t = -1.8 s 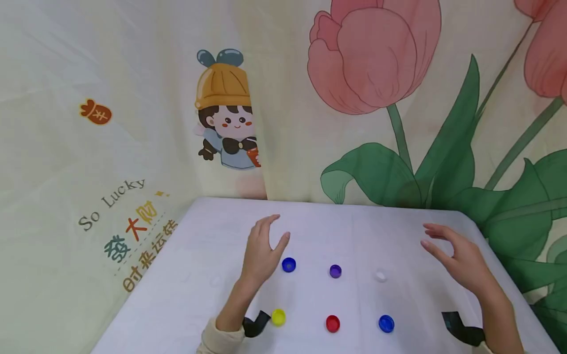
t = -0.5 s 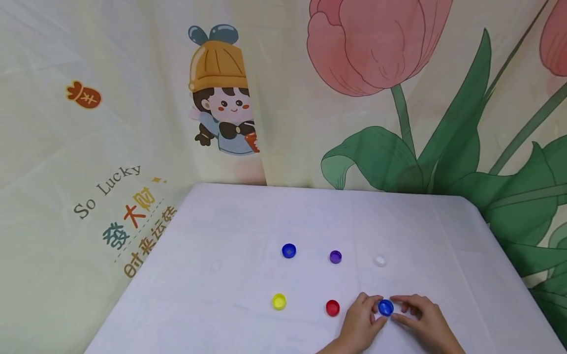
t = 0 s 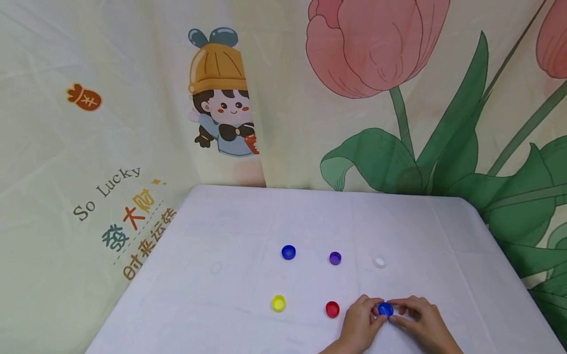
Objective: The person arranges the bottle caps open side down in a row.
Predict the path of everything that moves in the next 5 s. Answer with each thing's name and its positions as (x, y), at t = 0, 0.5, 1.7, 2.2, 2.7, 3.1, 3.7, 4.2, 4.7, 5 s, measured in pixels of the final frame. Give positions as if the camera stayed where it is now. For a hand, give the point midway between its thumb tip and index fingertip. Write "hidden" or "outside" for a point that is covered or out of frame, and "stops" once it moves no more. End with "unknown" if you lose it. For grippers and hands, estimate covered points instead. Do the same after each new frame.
blue bottle cap: (385, 310) (385, 309) (383, 289) (380, 289) (379, 289) (377, 288) (379, 288) (382, 294) stops
left hand: (368, 304) (368, 303) (365, 285) (358, 282) (358, 285) (356, 284) (359, 283) (362, 290) stops
right hand: (371, 305) (371, 304) (369, 285) (366, 284) (364, 284) (364, 285) (367, 286) stops

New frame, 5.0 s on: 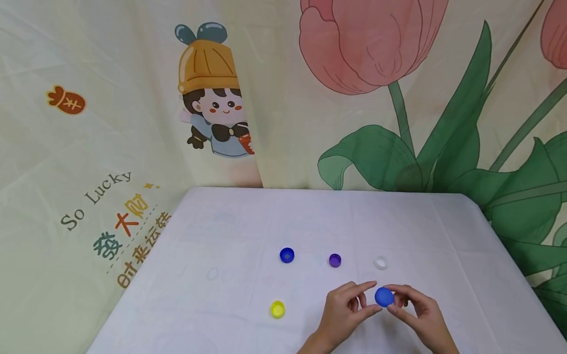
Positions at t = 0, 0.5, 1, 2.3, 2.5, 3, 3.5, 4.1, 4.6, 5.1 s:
blue bottle cap: (384, 297) (393, 297) (395, 309) stops
red bottle cap: (331, 314) (331, 314) (331, 314) (331, 314) (331, 314) (331, 314) (331, 314) (336, 309) (343, 292) (345, 293)
left hand: (362, 293) (373, 293) (376, 303) (367, 301) (355, 294) (318, 293) (316, 306) (320, 302) (326, 289) (323, 283)
right hand: (369, 291) (377, 292) (380, 305) (377, 302) (371, 294) (328, 299) (320, 310) (322, 305) (329, 290) (331, 290)

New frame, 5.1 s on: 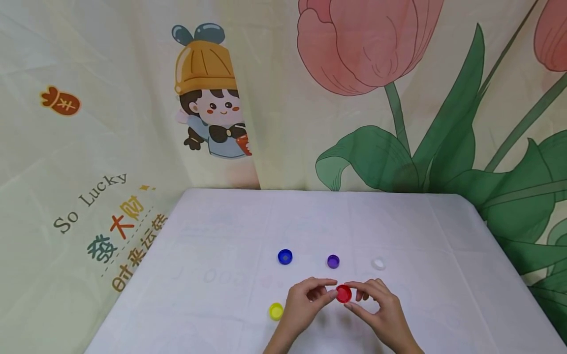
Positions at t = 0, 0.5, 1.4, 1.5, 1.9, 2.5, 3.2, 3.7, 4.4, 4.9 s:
red bottle cap: (344, 294) (342, 296) (340, 296) (340, 296) (339, 294) (342, 299) (343, 300) (342, 299) (334, 304) (332, 309)
left hand: (322, 284) (322, 291) (321, 292) (321, 291) (320, 289) (324, 296) (325, 295) (323, 296) (316, 300) (315, 305)
right hand: (329, 291) (328, 292) (328, 295) (328, 295) (330, 293) (331, 296) (330, 293) (330, 295) (320, 301) (319, 306)

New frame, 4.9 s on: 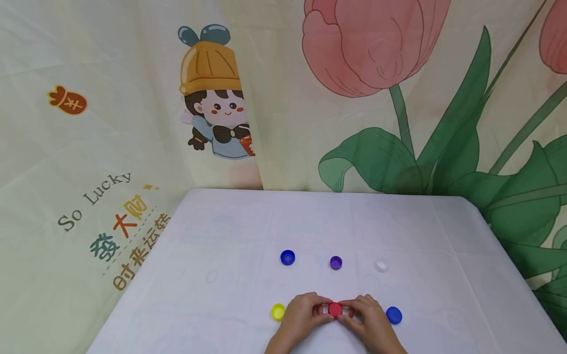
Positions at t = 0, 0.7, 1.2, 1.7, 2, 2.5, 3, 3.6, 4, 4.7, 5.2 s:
yellow bottle cap: (278, 312) (278, 312) (278, 312) (278, 312) (278, 312) (279, 312) (286, 302) (301, 292) stops
left hand: (318, 306) (315, 306) (285, 293) (263, 299) (262, 304) (263, 307) (269, 298) (283, 288) (281, 283) (286, 288) (286, 288)
right hand: (322, 307) (323, 306) (312, 301) (274, 300) (267, 308) (268, 310) (274, 299) (288, 289) (291, 288) (291, 290) (292, 293)

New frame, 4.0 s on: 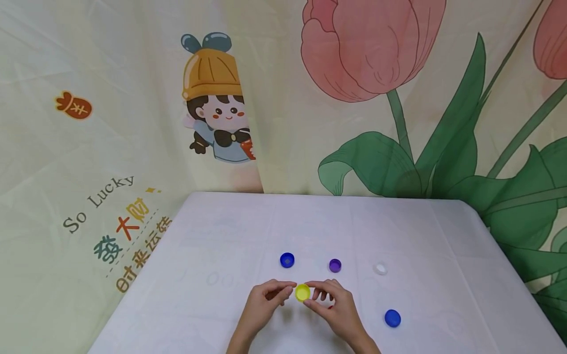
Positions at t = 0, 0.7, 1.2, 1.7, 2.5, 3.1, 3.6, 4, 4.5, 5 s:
yellow bottle cap: (303, 292) (302, 296) (302, 294) (303, 294) (297, 297) (279, 298) (280, 307) stops
left hand: (280, 284) (285, 290) (285, 289) (286, 291) (278, 295) (262, 297) (264, 305) (264, 306) (254, 298) (262, 254)
right hand: (290, 289) (291, 292) (291, 294) (291, 297) (284, 295) (268, 297) (269, 306) (270, 307) (271, 299) (279, 255)

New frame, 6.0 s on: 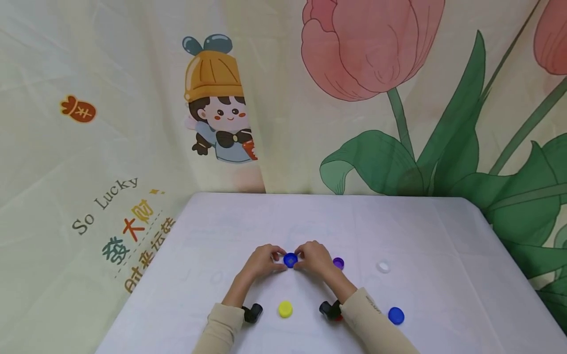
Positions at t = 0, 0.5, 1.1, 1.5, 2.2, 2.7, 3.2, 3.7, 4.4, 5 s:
dark blue bottle cap: (291, 260) (292, 255) (308, 255) (315, 258) (312, 263) (313, 261) (314, 258) (314, 262) (315, 261) (311, 258)
left hand: (272, 259) (274, 255) (291, 254) (296, 256) (294, 261) stops
right hand: (280, 258) (281, 254) (296, 254) (303, 257) (300, 261) (301, 260) (302, 265) (304, 264) (305, 262) (300, 259)

